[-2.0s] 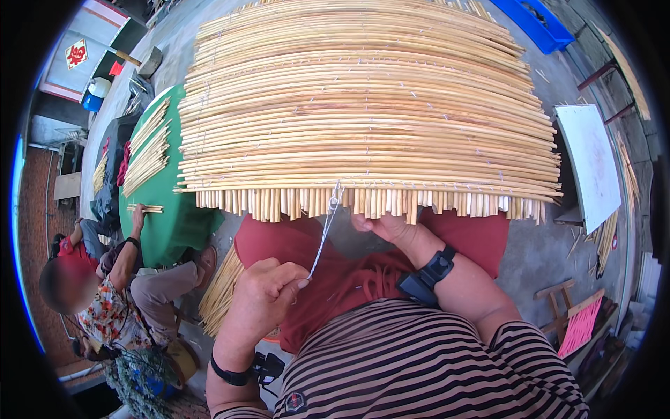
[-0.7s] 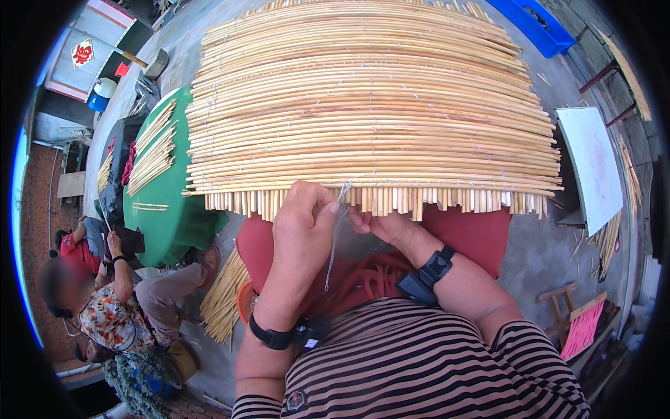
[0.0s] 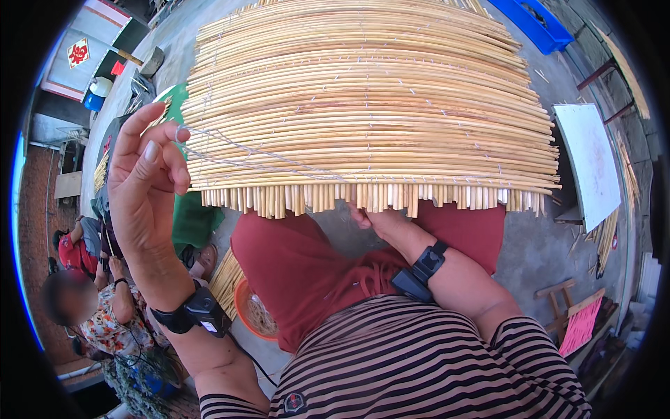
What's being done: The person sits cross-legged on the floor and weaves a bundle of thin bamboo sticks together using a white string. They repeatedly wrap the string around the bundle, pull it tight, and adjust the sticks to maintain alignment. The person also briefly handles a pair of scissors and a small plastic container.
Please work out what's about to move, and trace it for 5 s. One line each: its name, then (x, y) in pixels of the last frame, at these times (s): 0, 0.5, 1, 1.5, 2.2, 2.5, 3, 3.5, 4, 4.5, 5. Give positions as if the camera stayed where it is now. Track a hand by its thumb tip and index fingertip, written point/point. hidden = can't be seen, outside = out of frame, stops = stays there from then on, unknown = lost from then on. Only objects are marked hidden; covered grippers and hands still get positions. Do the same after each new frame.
woven bamboo stick mat: (366, 107) (367, 105) (367, 108) (342, 102) (343, 96) (325, 99) (332, 97) (352, 104) (358, 106) stops
white string: (256, 159) (331, 192) (334, 194) (343, 181) (338, 236) (353, 220) (339, 180) (310, 164) (323, 185) (324, 196) (323, 178)
left hand: (165, 144)/(171, 104) (366, 223)/(358, 213) (328, 259)/(325, 247) (339, 197)/(334, 196) (331, 270)/(350, 253) (356, 255)/(372, 254) (329, 167)/(346, 152) (244, 152)/(259, 133) (308, 176)/(321, 175) (294, 200)/(318, 188) (305, 209)/(324, 161)
right hand: (350, 194)/(352, 209) (359, 230)/(366, 233) (362, 187)/(358, 206) (369, 178)/(359, 194) (401, 159)/(386, 161) (392, 174)/(379, 167) (409, 152)/(380, 144) (399, 152)/(360, 144) (400, 151)/(361, 150) (407, 152)/(372, 149) (410, 147)/(369, 150)

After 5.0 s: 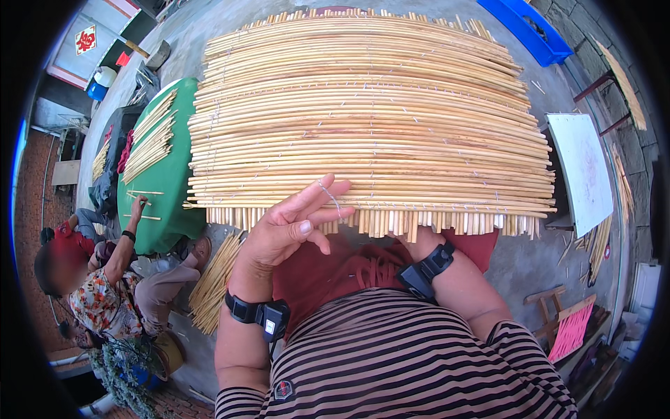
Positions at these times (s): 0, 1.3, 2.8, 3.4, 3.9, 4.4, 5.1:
woven bamboo stick mat: (368, 124) (373, 116) (374, 116) (379, 117) (372, 120) (383, 121) (381, 134)
white string: (331, 197) (307, 236) (314, 182) hidden hidden hidden hidden
left hand: (312, 226)/(331, 179) (300, 265)/(316, 250) (296, 188)/(299, 148) (287, 197)/(287, 177) (326, 216)/(315, 178) (362, 231)/(352, 191) (364, 226)/(361, 186)
right hand: (412, 167)/(373, 167) (354, 223)/(354, 214) (360, 198)/(346, 205) (373, 207)/(350, 207) (403, 165)/(360, 171) (412, 176)/(388, 175) (405, 201)/(392, 199)

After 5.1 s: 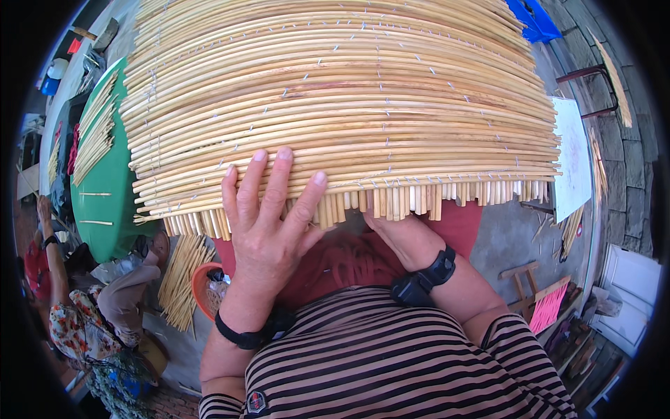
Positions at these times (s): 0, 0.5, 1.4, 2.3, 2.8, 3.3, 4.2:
woven bamboo stick mat: (340, 100) (337, 82) (341, 65) (345, 86) stops
white string: hidden hidden (405, 285) (414, 351) (400, 288) (365, 348) (348, 284)
left hand: (326, 221)/(319, 174) (329, 253)/(327, 223) (327, 197)/(336, 200) (198, 390)/(222, 396) (332, 356)/(346, 321) (259, 393)/(257, 380) (200, 328)/(201, 327)
right hand: (374, 184)/(358, 181) (359, 174)/(346, 189) (501, 315)/(494, 324) (494, 306)/(490, 302) (463, 306)/(463, 310) (481, 287)/(484, 286) (510, 222)/(514, 225)

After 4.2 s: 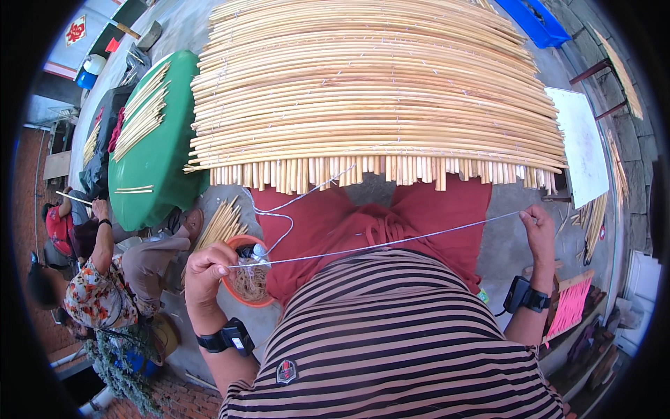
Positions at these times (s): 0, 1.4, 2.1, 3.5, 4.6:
woven bamboo stick mat: (372, 89) (372, 89) (371, 58) (360, 114) (364, 101)
white string: (366, 247) (326, 222) (321, 226) (274, 220) (290, 215)
metal needle: hidden hidden hidden (366, 113) (311, 95)
left hand: (227, 269)/(228, 272) (178, 260)/(180, 249) (286, 129)/(306, 102) (280, 101)/(277, 86) (298, 82)/(291, 76)
right hand: (524, 214)/(528, 218) (426, 239)/(431, 237) (418, 223)/(421, 219) (366, 121)/(369, 124) (318, 103)/(314, 110)

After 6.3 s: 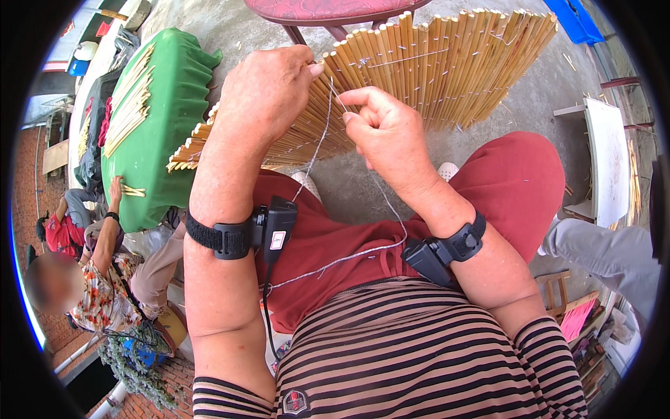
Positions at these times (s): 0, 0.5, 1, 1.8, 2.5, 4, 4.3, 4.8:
woven bamboo stick mat: (382, 84) (382, 82) (383, 82) (384, 77) (372, 151) (350, 128) (373, 144) hidden
white string: (314, 272) (314, 272) (314, 274) (317, 275) (352, 275) (336, 257) (362, 244) hidden
left hand: (314, 67)/(301, 66) (313, 66)/(301, 64) (313, 67)/(302, 64) (313, 67)/(300, 66) (324, 195)/(318, 176) (321, 184)/(308, 155) (318, 189)/(308, 168) unknown
right hand: (349, 122)/(344, 106) (343, 120)/(341, 108) (346, 119)/(341, 108) (336, 110)/(331, 103) (350, 206)/(346, 214) (346, 201)/(330, 200) (367, 179)/(361, 170) outside

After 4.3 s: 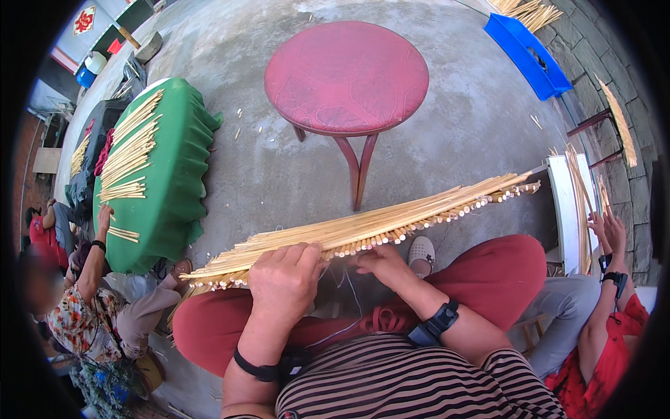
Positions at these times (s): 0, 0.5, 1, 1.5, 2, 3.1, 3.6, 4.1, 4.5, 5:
woven bamboo stick mat: (361, 230) (575, 383) (343, 150) (355, 144) (353, 154) outside (452, 396) (394, 227) (380, 240) (372, 231)
white string: (351, 309) hidden hidden hidden hidden hidden outside (370, 347) (366, 309) (366, 288)
right hand: (354, 257)/(349, 249) (424, 391)/(395, 389) (355, 238)/(345, 209) (357, 219)/(351, 197) (366, 230)/(368, 202) outside/(492, 415) (433, 374)/(415, 364) (375, 260)/(372, 265) (374, 280)/(368, 282) (380, 287)/(371, 285)

